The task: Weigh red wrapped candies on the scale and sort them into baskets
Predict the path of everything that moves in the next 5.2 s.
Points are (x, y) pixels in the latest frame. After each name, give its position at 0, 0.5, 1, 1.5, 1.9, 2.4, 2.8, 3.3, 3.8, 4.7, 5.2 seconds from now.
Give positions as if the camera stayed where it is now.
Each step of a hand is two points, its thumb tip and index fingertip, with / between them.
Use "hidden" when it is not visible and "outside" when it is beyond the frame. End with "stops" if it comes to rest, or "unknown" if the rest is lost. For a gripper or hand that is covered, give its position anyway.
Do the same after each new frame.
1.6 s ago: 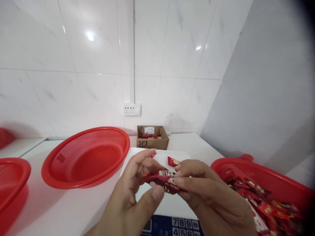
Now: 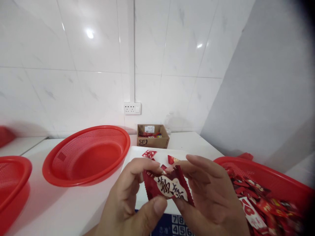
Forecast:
dark red candy with cream label: (168, 186) (170, 193) (170, 194) (170, 197) (166, 172) (171, 194) stops
left hand: (164, 195)/(161, 168) (163, 190)/(163, 163) (162, 187)/(164, 163) (165, 191)/(169, 167) (132, 180)/(121, 152) unknown
right hand: (175, 189)/(184, 159) (169, 213)/(180, 166) (166, 211)/(178, 166) (158, 211)/(165, 163) (163, 178)/(165, 156) (186, 209)/(181, 186) outside outside outside outside unknown

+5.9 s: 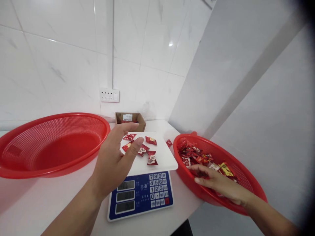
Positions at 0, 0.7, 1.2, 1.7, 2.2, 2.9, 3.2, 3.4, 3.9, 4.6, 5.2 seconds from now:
red candy with round white label: hidden (160, 147) (150, 143) (155, 143) (157, 145) (152, 138) (155, 142) (154, 141) (155, 143) (154, 144) (143, 152)
red candy with round white label: hidden hidden (153, 154) (164, 154) (159, 154) (160, 146) (165, 146) (168, 146) (175, 146) (176, 146) (170, 135)
left hand: (140, 138)/(137, 127) (159, 151)/(159, 149) (146, 138)/(148, 143) (149, 141)/(152, 143) (150, 140)/(149, 138) (148, 143)/(145, 132) (151, 145)/(148, 132) (151, 142)/(151, 136) (156, 148)/(153, 134) (152, 151)/(153, 139) (140, 154)/(143, 150)
right hand: (193, 175)/(186, 169) (164, 142)/(162, 142) (152, 150)/(144, 132) (161, 142)/(144, 137) (158, 149)/(150, 140) (158, 146)/(152, 131) (160, 140)/(155, 140) (159, 141)/(154, 138) (156, 147)/(154, 133) (156, 146)/(156, 126) (173, 128)/(175, 115)

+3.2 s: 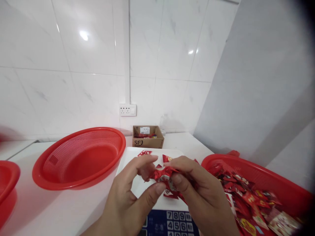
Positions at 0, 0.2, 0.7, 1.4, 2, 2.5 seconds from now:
red candy with round white label: (164, 176) (162, 175) (162, 179) (163, 179) (156, 178) (157, 189)
red candy with round white label: (176, 187) (181, 188) (192, 189) (194, 189) (187, 165) (167, 170)
left hand: (158, 179)/(155, 160) (158, 177)/(159, 165) (163, 187)/(159, 167) (160, 188)/(161, 171) (152, 180)/(157, 175) (162, 170)/(165, 177)
right hand: (171, 174)/(164, 173) (169, 176)/(161, 171) (163, 187)/(163, 163) (164, 184)/(166, 153) (191, 155)/(193, 136) (170, 169)/(169, 144)

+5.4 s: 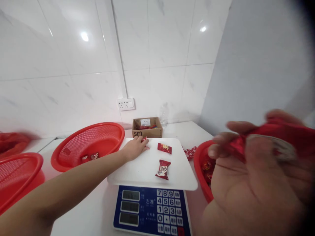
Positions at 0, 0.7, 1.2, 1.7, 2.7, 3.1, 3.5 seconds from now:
red candy with white pattern: (143, 140) (122, 141) (108, 142) stops
red candy with round white label: (273, 144) (176, 136) (177, 136) (177, 138) (144, 151) (142, 148) (139, 153)
left hand: (148, 148)/(147, 141) (114, 136)/(112, 134) unknown
right hand: (249, 136)/(269, 108) (172, 136)/(163, 127) (172, 136)/(162, 126) (172, 138)/(162, 126) (140, 153)/(140, 148) (146, 141)/(149, 155) (146, 144)/(151, 164)

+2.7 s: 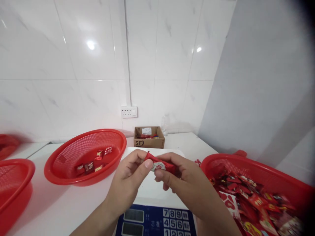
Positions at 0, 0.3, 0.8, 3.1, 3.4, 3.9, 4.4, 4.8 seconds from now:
red candy with round white label: (159, 165) (156, 162) (156, 168) (151, 177) stops
white packet with red hearts: (230, 204) (230, 204) hidden hidden (224, 179) (154, 162) (146, 151) (142, 147)
shiny dark red and gold candy: hidden hidden hidden (231, 199) (233, 167) (162, 152) (170, 151) (171, 154)
left hand: (151, 158)/(151, 165) (146, 158)/(142, 166) (144, 165)/(139, 171) (155, 177)/(155, 169) (163, 184)/(165, 173) (153, 162)/(159, 157) (143, 149)/(147, 154) (139, 146)/(140, 150)
right hand: (154, 167)/(152, 161) (161, 155)/(162, 170) (163, 158)/(167, 181) (240, 204)/(225, 194) (218, 167)/(217, 161) (159, 150)/(155, 146) (166, 143)/(166, 147) (164, 151)/(164, 146)

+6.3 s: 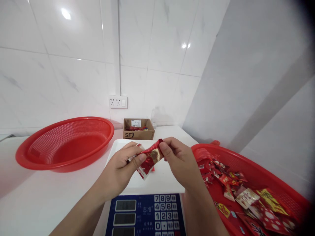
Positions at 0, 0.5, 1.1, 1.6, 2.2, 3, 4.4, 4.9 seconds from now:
white packet with red hearts: (141, 168) (142, 158) (140, 158) (139, 150) (140, 146) (147, 148) (155, 158) (156, 158)
shiny dark red and gold candy: (152, 155) (151, 150) (149, 152) (159, 143) (157, 160) hidden hidden hidden
left hand: (147, 153)/(148, 165) (148, 155)/(152, 159) (143, 152)/(145, 139) (140, 143)/(141, 137) (136, 142)/(129, 126) (146, 149)/(145, 155) (147, 155)/(151, 165) (145, 155)/(150, 167)
right hand: (161, 141)/(161, 154) (162, 145)/(160, 146) (152, 167)/(154, 153) (158, 148)/(159, 135) (155, 143)/(149, 140) (149, 153)/(152, 160) (164, 140)/(168, 155) (172, 139)/(170, 156)

